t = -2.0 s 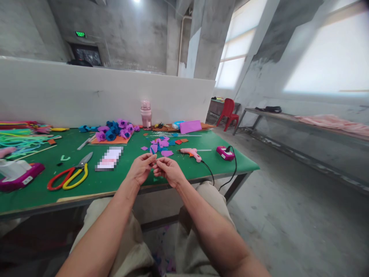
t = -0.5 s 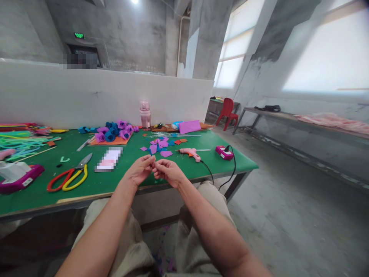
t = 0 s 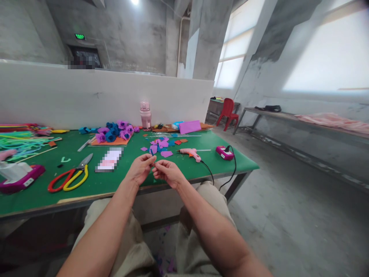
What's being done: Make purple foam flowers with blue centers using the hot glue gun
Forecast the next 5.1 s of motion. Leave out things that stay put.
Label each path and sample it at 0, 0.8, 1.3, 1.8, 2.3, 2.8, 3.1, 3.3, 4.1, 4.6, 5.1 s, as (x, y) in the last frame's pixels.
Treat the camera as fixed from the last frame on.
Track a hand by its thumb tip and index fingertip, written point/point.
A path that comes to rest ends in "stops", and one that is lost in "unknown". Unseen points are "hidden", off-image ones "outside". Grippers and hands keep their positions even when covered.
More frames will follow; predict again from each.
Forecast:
wire stem with rolled blue foam tip: (154, 160) (156, 160) (157, 157) (164, 161) (166, 162) (167, 163) (167, 164) (167, 164) (163, 158) (165, 159) (159, 158)
left hand: (157, 158)/(152, 161) (158, 156)/(158, 158) (160, 157)/(159, 158) (168, 163)/(165, 166) (170, 164)/(165, 167) (171, 166)/(166, 168) (171, 167)/(167, 168) (171, 167)/(167, 169) (168, 161)/(165, 163) (169, 163)/(164, 165) (159, 156)/(158, 158)
right hand: (156, 164)/(155, 166) (158, 161)/(156, 164) (161, 159)/(160, 161) (165, 159)/(165, 156) (174, 148)/(169, 158) (168, 155)/(171, 160) (168, 156)/(172, 161) (168, 156)/(172, 161) (164, 157)/(165, 158) (175, 149)/(172, 151) (159, 164)/(158, 167)

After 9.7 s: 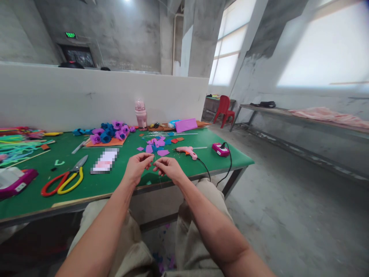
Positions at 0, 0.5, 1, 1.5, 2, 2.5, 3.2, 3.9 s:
wire stem with rolled blue foam tip: (153, 160) (155, 160) (156, 159) (156, 160) (155, 159) (155, 159) (170, 150) (155, 158)
left hand: (155, 157)/(154, 157) (158, 159)/(155, 159) (158, 159)/(156, 159) (158, 159)/(155, 160) (156, 160)/(154, 161) (156, 160)/(154, 161) (162, 172)/(155, 173) (155, 158)/(156, 156)
right hand: (154, 163)/(154, 166) (155, 162)/(155, 164) (156, 161)/(156, 163) (157, 162)/(156, 164) (156, 163)/(156, 165) (156, 160)/(156, 162) (169, 151)/(168, 151) (157, 160)/(157, 162)

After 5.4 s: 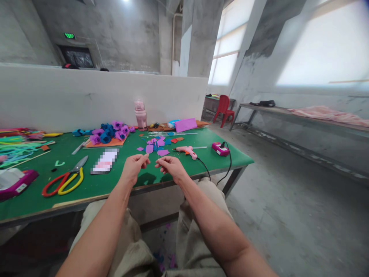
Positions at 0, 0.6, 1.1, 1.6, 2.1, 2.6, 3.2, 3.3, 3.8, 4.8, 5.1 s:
wire stem with rolled blue foam tip: (152, 154) (145, 167) (136, 142) (159, 135) (155, 139) (149, 145) (139, 142) (140, 143) (142, 148) (149, 159) (149, 161)
blue foam petal: hidden hidden hidden (162, 140) (164, 141) (160, 153) (151, 154) (151, 155) (151, 159) (149, 163) (150, 164)
pink hot glue gun: (187, 151) (187, 151) (187, 151) (187, 151) (187, 151) (187, 151) (187, 151) (187, 151) (186, 146) (164, 149) (162, 152)
left hand: (152, 157)/(149, 163) (143, 153)/(151, 154) (139, 143)/(139, 143) (160, 137)/(158, 138) (161, 138)/(161, 140) (157, 149)/(157, 152) (151, 151)/(149, 155) (151, 151)/(150, 156) (151, 155)/(148, 159) (147, 162)/(147, 163) (147, 163)/(148, 164)
right hand: (158, 160)/(157, 163) (143, 174)/(144, 178) (141, 159)/(144, 165) (160, 146)/(160, 150) (170, 142)/(166, 144) (158, 153)/(160, 149) (185, 140)/(185, 142) (191, 144)/(193, 147) (190, 149)/(190, 149) (164, 150)/(165, 155) (162, 155)/(164, 158)

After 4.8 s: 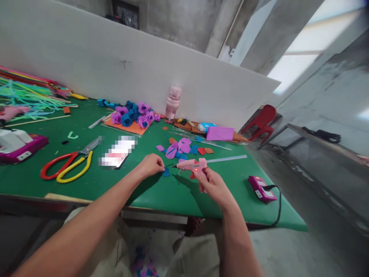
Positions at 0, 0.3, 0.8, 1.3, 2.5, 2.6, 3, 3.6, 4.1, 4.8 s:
pink hot glue gun: (193, 166) (189, 169) (184, 171) (183, 172) (181, 171) (181, 171) (181, 171) (182, 171) stops
right hand: (195, 172)/(192, 176) (190, 177)/(188, 180) (187, 179)/(185, 180) (185, 180)/(185, 183) (184, 179)/(182, 180) (183, 179)/(182, 180) (183, 179)/(182, 178) (184, 179)/(184, 178) (185, 179)/(184, 178) (188, 178)/(187, 180)

